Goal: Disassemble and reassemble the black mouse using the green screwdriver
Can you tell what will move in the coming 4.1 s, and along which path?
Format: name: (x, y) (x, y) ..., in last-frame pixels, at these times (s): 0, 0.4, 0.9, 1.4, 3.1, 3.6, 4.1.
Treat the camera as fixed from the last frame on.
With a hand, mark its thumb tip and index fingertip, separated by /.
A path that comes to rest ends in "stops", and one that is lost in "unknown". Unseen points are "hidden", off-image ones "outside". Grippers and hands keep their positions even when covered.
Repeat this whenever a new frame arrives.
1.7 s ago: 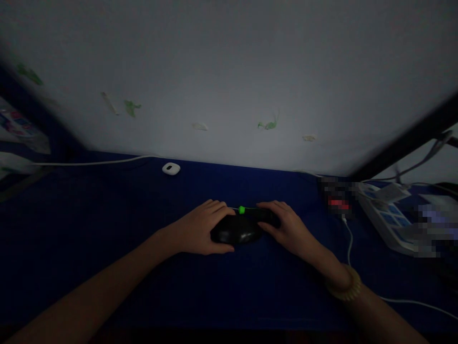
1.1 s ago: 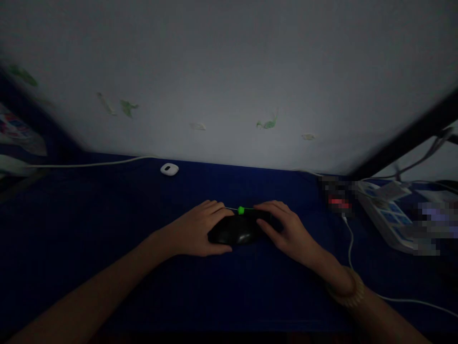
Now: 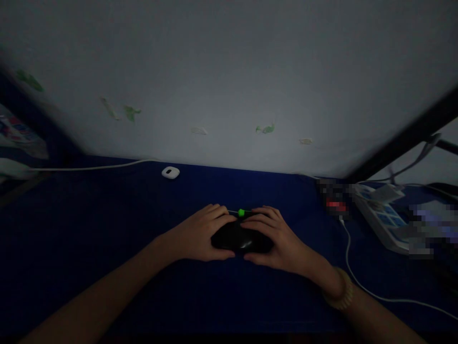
black computer mouse: (242, 238) (242, 237) (244, 237) (241, 236) (232, 228) (233, 228) (236, 226)
green and black screwdriver: (246, 213) (246, 213) (246, 213) (246, 213) (304, 192) (303, 188) (296, 211)
left hand: (234, 259)/(238, 224) (235, 259)/(242, 219) (239, 247)/(245, 214) (236, 259)/(242, 222) (229, 242)/(234, 210) (231, 243)/(236, 211) (233, 242)/(236, 216)
right hand: (246, 259)/(241, 227) (248, 254)/(241, 228) (249, 256)/(246, 228) (250, 236)/(245, 229) (315, 219)/(340, 189) (311, 225)/(332, 193) (292, 196)/(296, 175)

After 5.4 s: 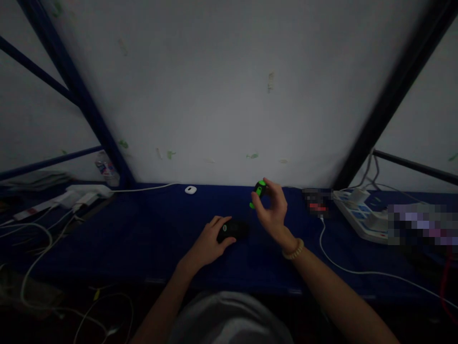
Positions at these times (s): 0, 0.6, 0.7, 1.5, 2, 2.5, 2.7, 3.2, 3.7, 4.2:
black computer mouse: (233, 230) (239, 220) stops
green and black screwdriver: (255, 199) (260, 193) (262, 193) (258, 195) (262, 195) (260, 194) stops
left hand: (234, 239)/(233, 219) (237, 230)/(245, 213) (237, 230)/(245, 215) (237, 231)/(243, 215) (240, 231)/(243, 213) stops
right hand: (255, 196)/(263, 180) (260, 189)/(265, 176) (262, 188)/(267, 176) (259, 189)/(264, 179) (266, 186)/(268, 175) (261, 189)/(267, 175) (261, 189)/(268, 175) (260, 188)/(269, 173) (257, 190)/(267, 169) (254, 192)/(264, 170)

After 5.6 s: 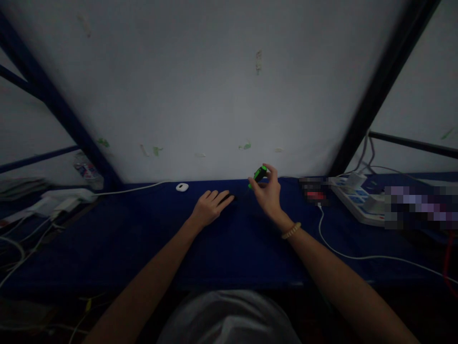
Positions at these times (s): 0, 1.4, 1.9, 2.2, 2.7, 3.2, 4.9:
black computer mouse: (226, 201) (224, 202) (225, 202) (222, 200) (212, 191) (219, 209) (231, 214)
green and black screwdriver: (255, 181) (243, 199) (244, 200) (242, 199) (245, 195) hidden (244, 193)
left hand: (222, 203)/(234, 197) (227, 206)/(229, 193) (227, 207)/(229, 193) (227, 207)/(225, 191) (212, 184)/(217, 189) (221, 189)/(230, 212) (221, 211)/(217, 211)
right hand: (250, 179)/(263, 166) (237, 202)/(236, 201) (237, 207)/(238, 205) (240, 209)/(241, 208) (245, 202)/(245, 202) (230, 214)/(220, 196) (247, 190)/(252, 182)

